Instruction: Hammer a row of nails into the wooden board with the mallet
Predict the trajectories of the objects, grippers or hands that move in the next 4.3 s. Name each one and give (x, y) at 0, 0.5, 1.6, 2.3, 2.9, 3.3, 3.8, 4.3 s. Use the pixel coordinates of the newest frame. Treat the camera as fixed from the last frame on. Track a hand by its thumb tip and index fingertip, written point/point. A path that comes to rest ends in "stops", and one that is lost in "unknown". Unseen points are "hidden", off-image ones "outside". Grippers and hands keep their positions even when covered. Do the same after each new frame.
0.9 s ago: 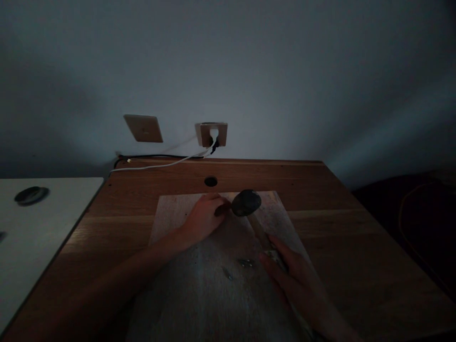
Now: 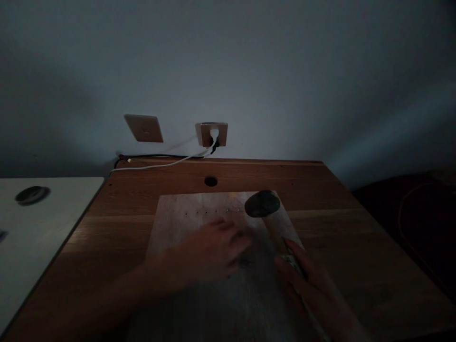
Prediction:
black-headed mallet: (279, 245) (286, 249) (260, 243) (245, 242) (279, 246) (286, 248) (265, 245) (250, 242)
left hand: (236, 251)/(242, 243) (240, 252)/(244, 251) (211, 212)/(217, 210) (210, 213)/(218, 199) (240, 258)/(242, 256) (244, 258)/(247, 261) (205, 210)/(209, 210) (203, 211)/(208, 212)
right hand: (273, 255)/(269, 243) (284, 257)/(279, 246) (256, 253)/(251, 244) (240, 251)/(236, 242) (275, 261)/(271, 247) (280, 261)/(275, 248) (259, 258)/(256, 246) (242, 252)/(237, 242)

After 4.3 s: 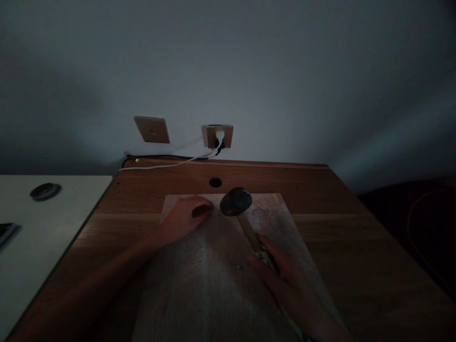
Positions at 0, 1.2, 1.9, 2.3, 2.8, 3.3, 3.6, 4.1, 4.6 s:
black-headed mallet: (254, 243) (241, 245) (274, 241) (267, 242) (257, 241) (244, 241) (236, 241) (232, 243) (279, 237)
left hand: (208, 211)/(212, 212) (204, 214)/(215, 202) (244, 275)/(244, 268) (205, 227)/(212, 226) (199, 211)/(204, 211) (198, 212)/(203, 213) (199, 213)/(202, 205) (196, 214)/(203, 199) (265, 284)/(260, 276)
right hand: (246, 252)/(241, 243) (235, 252)/(230, 237) (264, 253)/(261, 240) (259, 250)/(253, 240) (247, 248)/(245, 241) (234, 250)/(231, 239) (228, 248)/(225, 238) (223, 248)/(221, 236) (268, 245)/(266, 233)

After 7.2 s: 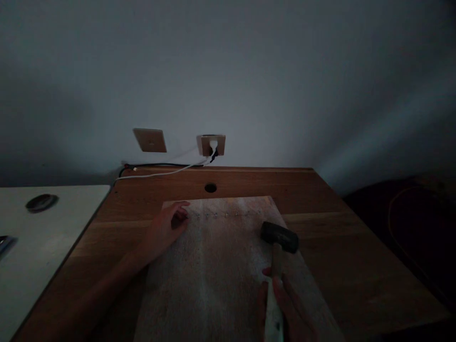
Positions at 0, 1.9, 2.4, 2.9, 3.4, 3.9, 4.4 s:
black-headed mallet: (276, 271) (260, 260) stops
wooden board: (225, 264) (321, 246) (252, 241) (225, 254) stops
left hand: (185, 219)/(189, 207) (274, 274)/(283, 246) (198, 252)/(205, 237) (159, 253)/(169, 239) (191, 207)/(195, 212) (200, 206)/(204, 210) (203, 195)/(202, 201)

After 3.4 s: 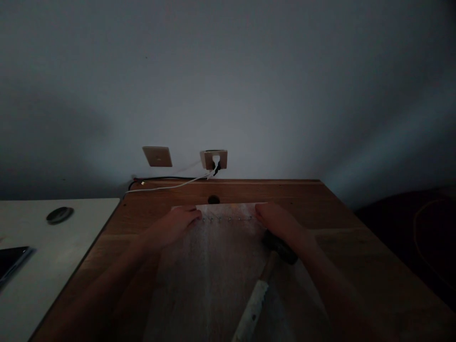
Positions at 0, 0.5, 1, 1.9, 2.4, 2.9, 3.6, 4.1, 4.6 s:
wooden board: (225, 269) (225, 269) (225, 269) (225, 269) (225, 269) (225, 269) (225, 269) (205, 273) (148, 277)
left hand: (195, 221)/(199, 226) (203, 219)/(207, 224) (206, 209)/(205, 215) (210, 211)/(205, 219) unknown
right hand: (255, 216)/(259, 217) (245, 219)/(246, 217) (236, 220)/(239, 219) (219, 223)/(221, 222) (221, 218)/(218, 219) (223, 235)/(215, 238) (317, 276)/(310, 265) unknown

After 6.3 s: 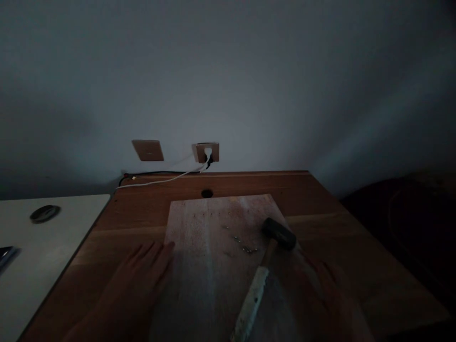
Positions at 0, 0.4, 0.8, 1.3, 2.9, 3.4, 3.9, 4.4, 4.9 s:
black-headed mallet: (264, 267) (264, 265) (283, 267) (298, 265) (300, 263) (301, 261) (299, 252) (297, 243) (288, 237)
left hand: (175, 262)/(181, 252) (227, 253)/(236, 240) (203, 242)/(222, 238) (199, 237)/(212, 235) (257, 208)/(262, 207) (257, 209)/(262, 208) (256, 209)/(262, 208) (256, 211)/(263, 201) (255, 211)/(262, 200)
right hand: (300, 275)/(294, 256) (260, 284)/(258, 257) (280, 276)/(277, 265) (306, 274)/(298, 263) (297, 271)/(291, 256) (300, 267)/(296, 257) unknown

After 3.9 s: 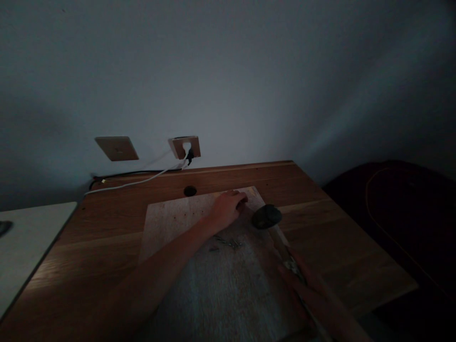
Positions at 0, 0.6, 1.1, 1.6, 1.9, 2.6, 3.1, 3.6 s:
black-headed mallet: (284, 244) (281, 235) (272, 231) (272, 230) (273, 231) (279, 232) (278, 231) (273, 230)
left hand: (241, 204)/(246, 203) (240, 207)/(248, 195) (239, 206)/(246, 194) (239, 207)/(247, 195) (239, 207)/(243, 195) (243, 256)/(239, 260) (233, 204)/(236, 204) (232, 206)/(236, 206)

